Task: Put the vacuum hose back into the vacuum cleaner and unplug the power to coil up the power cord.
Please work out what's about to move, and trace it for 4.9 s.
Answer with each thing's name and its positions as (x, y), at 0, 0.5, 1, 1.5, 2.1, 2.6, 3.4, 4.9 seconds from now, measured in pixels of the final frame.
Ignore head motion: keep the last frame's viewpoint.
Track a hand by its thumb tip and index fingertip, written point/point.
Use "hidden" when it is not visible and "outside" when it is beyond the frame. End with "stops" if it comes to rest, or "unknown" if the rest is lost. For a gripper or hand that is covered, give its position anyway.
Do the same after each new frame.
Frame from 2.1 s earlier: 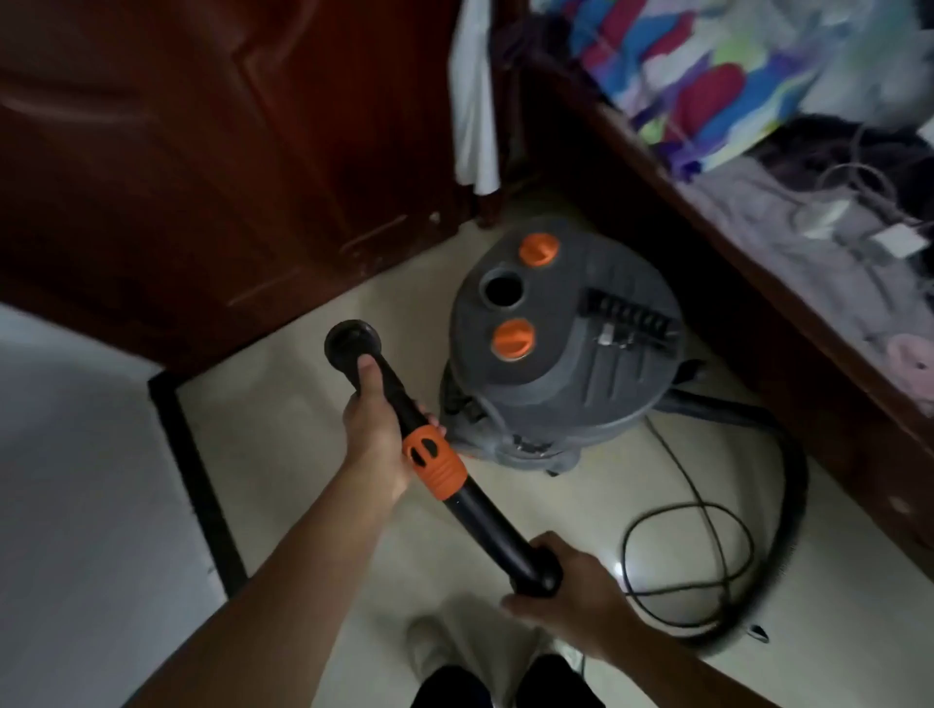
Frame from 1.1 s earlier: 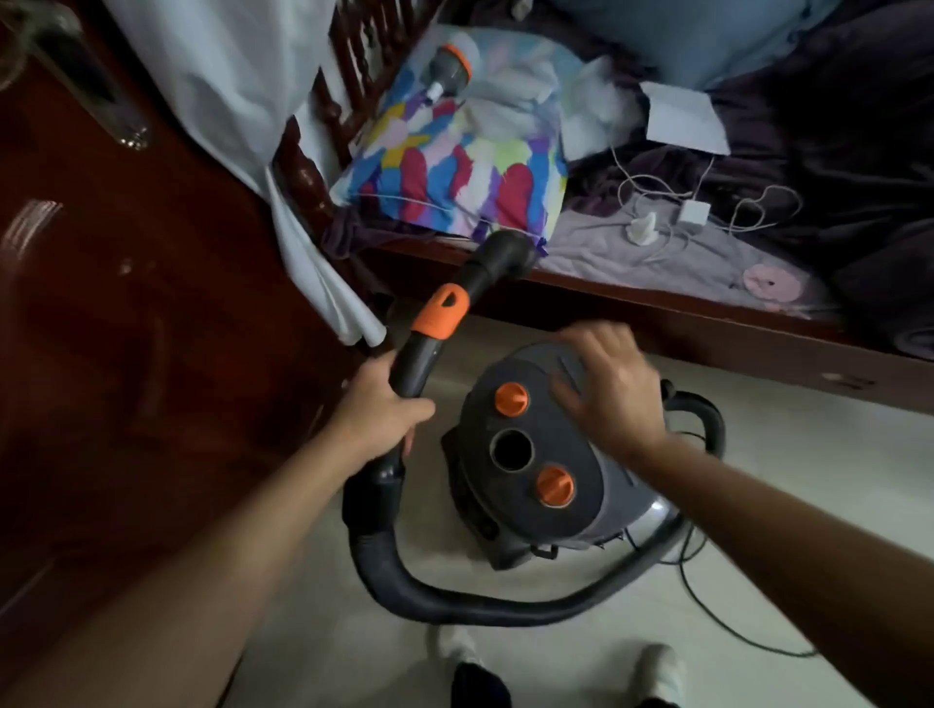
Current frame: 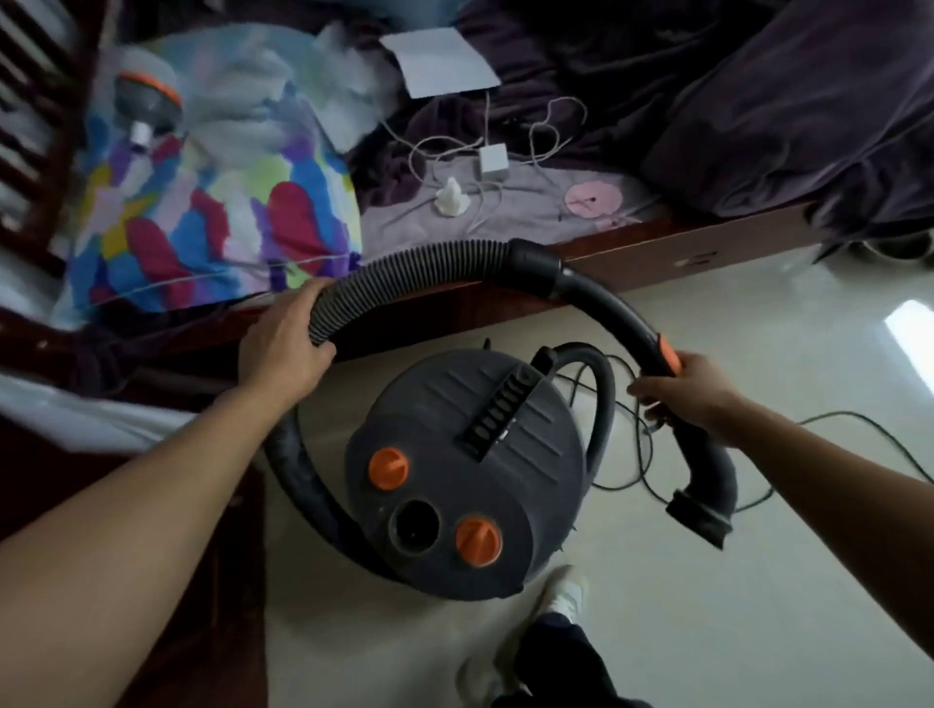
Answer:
black vacuum hose with orange-banded handle: (525, 266) (601, 318) (562, 359) (574, 381) (577, 388) (572, 384) (572, 384) hidden
left hand: (326, 346)/(323, 282) (419, 339)/(440, 309) (432, 353)/(448, 333) (543, 340)/(528, 343) (543, 355)/(524, 342) (455, 394)/(446, 393) (403, 448)/(386, 459) outside
right hand: (636, 397)/(643, 383) (668, 404)/(683, 396) (576, 366)/(593, 381) (575, 388)/(602, 395) (573, 403)/(602, 398) (533, 487)/(548, 490) (520, 524)/(540, 498) outside

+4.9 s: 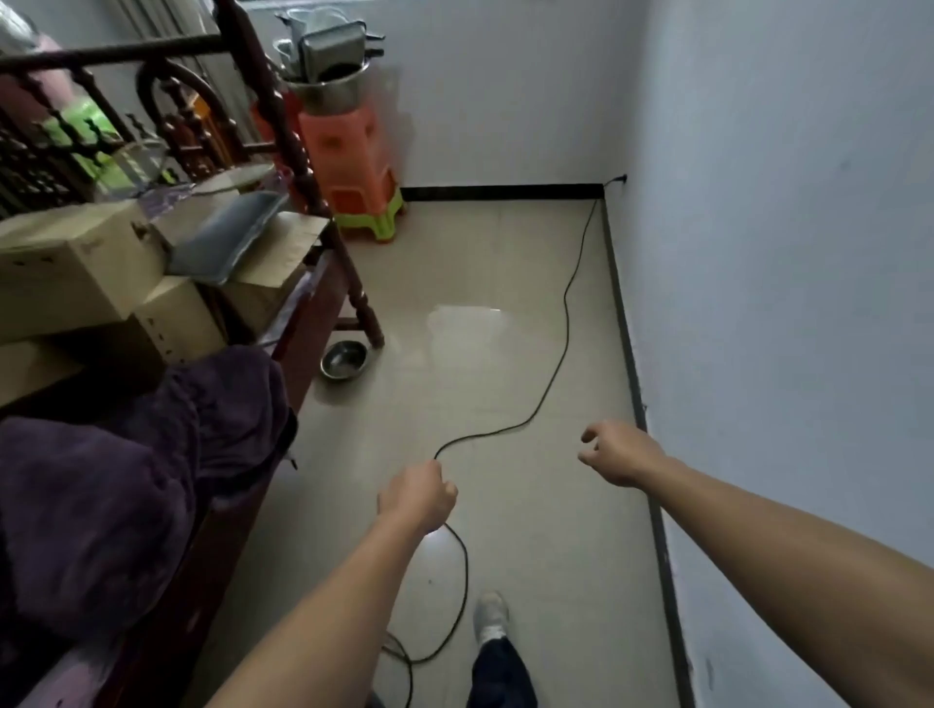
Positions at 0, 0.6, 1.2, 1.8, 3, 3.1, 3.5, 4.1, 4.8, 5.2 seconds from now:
black power cord with plug: (525, 420) (525, 420) (525, 420) (525, 420) (590, 192) (587, 187) (594, 150) (570, 110) (578, 54) (579, 88)
left hand: (445, 481)/(435, 487) (496, 209)/(487, 217) (519, 112)/(513, 121) (520, 74)/(515, 80) (567, 151)/(563, 153) (570, 148)/(566, 150) (595, 133)/(592, 137) (585, 81)/(582, 87) outside (635, 46)/(633, 50)
right hand: (582, 448)/(585, 436) (590, 197)/(597, 198) (592, 103)/(597, 107) (583, 84)/(585, 94) (614, 186)/(609, 188) (608, 183)/(602, 184) (582, 145)/(579, 150) (561, 134)/(554, 130) (507, 134)/(502, 138) (555, 112)/(547, 123)

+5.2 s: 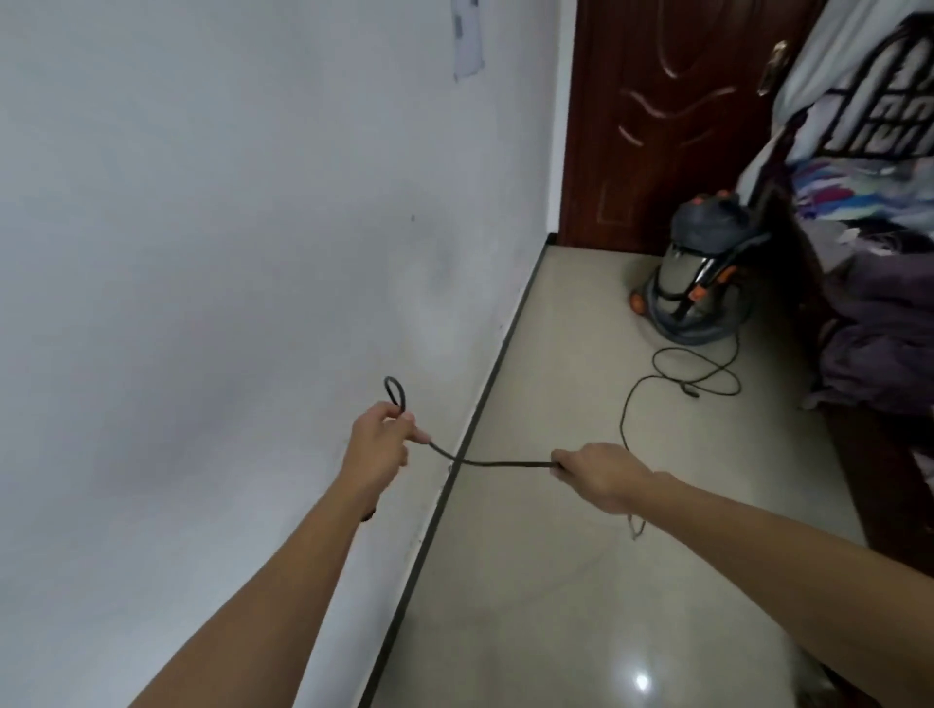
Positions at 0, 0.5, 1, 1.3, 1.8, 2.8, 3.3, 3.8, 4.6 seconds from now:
black power cord with plug: (504, 464) (567, 376) (573, 376) (608, 329) (643, 308) (630, 253) (606, 253) (666, 228) (711, 206)
left hand: (406, 415)/(409, 422) (519, 297)/(514, 309) (544, 232)/(543, 244) (600, 220)/(602, 222) (618, 133)/(611, 140) (652, 127)/(649, 128) (626, 110)/(622, 111) (686, 111)/(686, 113) (729, 67)/(719, 71)
right hand: (552, 465)/(565, 470) (675, 365)/(683, 373) (659, 271)/(667, 274) (638, 217)/(636, 216) (718, 222)/(718, 227) (692, 144)/(691, 144) (709, 160)/(708, 170) (707, 101)/(705, 106) (727, 193)/(726, 202)

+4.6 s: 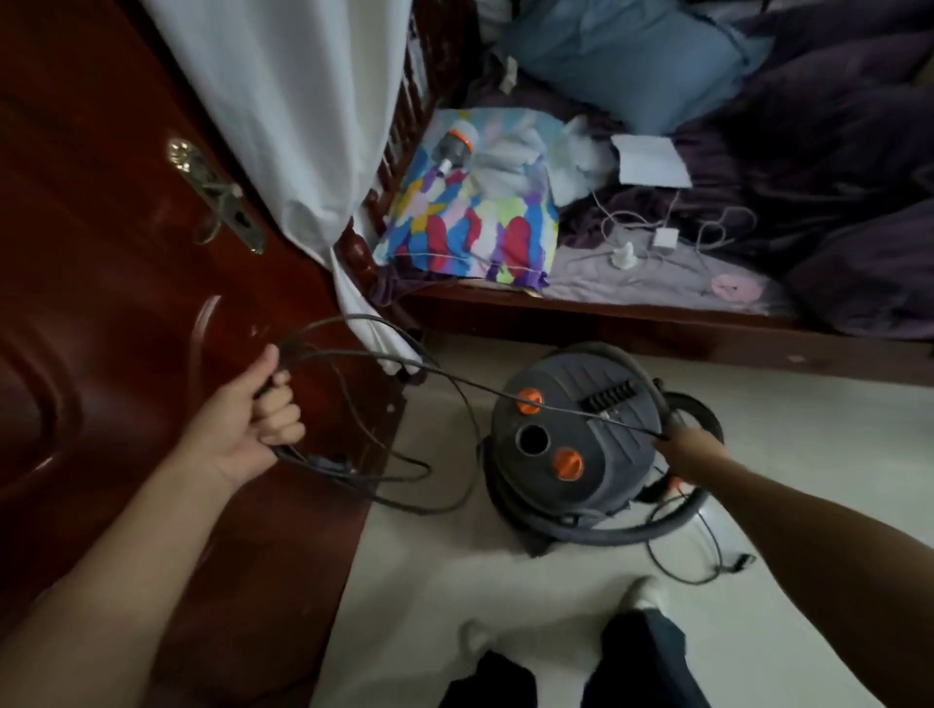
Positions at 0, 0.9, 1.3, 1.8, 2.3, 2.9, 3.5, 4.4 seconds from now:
grey canister vacuum cleaner with orange knobs: (572, 441) (572, 441) (572, 441) (572, 441) (572, 441) (572, 441) (572, 441) (607, 494)
black vacuum hose with orange-banded handle: (642, 531) (642, 531) (642, 531) (642, 531) (642, 531) (642, 531) (642, 531) (728, 480)
black power cord with plug: (394, 409) (508, 404) (526, 414) (574, 388) (522, 348) (584, 344) (595, 410) (658, 469)
left hand: (279, 347)/(278, 382) (491, 348)/(483, 361) (522, 349)/(520, 369) (598, 332)/(578, 360) (558, 321)/(537, 350) (541, 321)/(523, 314) (535, 377)/(539, 372) (626, 430)/(606, 429)
right hand: (657, 444)/(663, 447) (679, 426)/(694, 447) (606, 382)/(612, 396) (653, 381)/(653, 372) (606, 377)/(616, 387) (589, 397)/(583, 405) (626, 463)/(627, 468) (680, 515)/(687, 527)

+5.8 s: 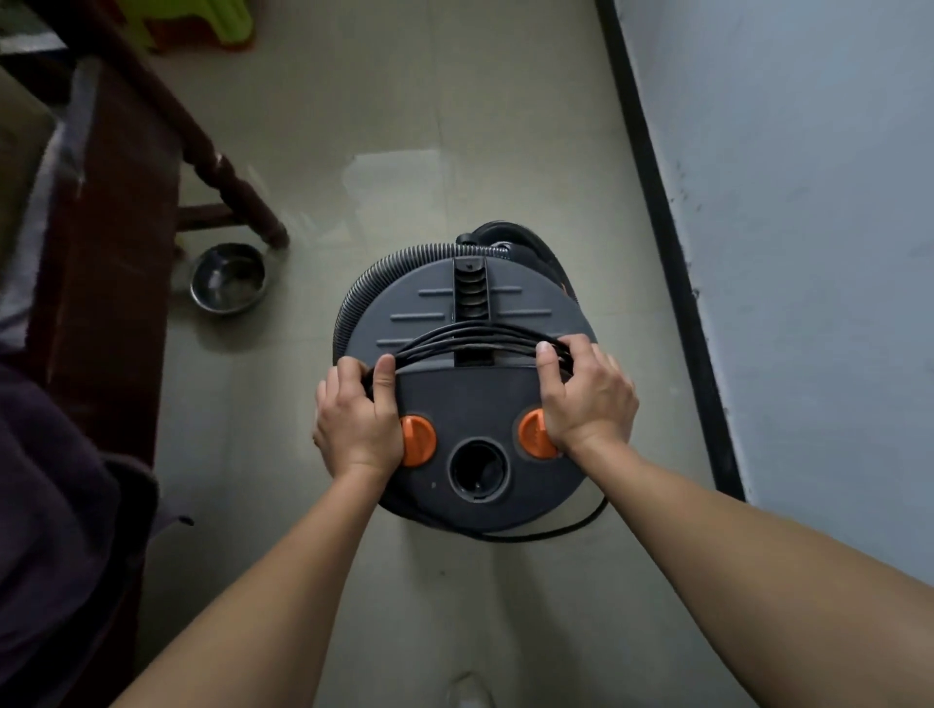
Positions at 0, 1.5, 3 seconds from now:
grey canister vacuum cleaner with orange knobs: (471, 394) outside outside
black vacuum hose with orange-banded handle: (482, 245) outside outside
black power cord with plug: (467, 339) outside outside
left hand: (379, 357)/(370, 387) outside outside
right hand: (547, 346)/(554, 345) outside outside

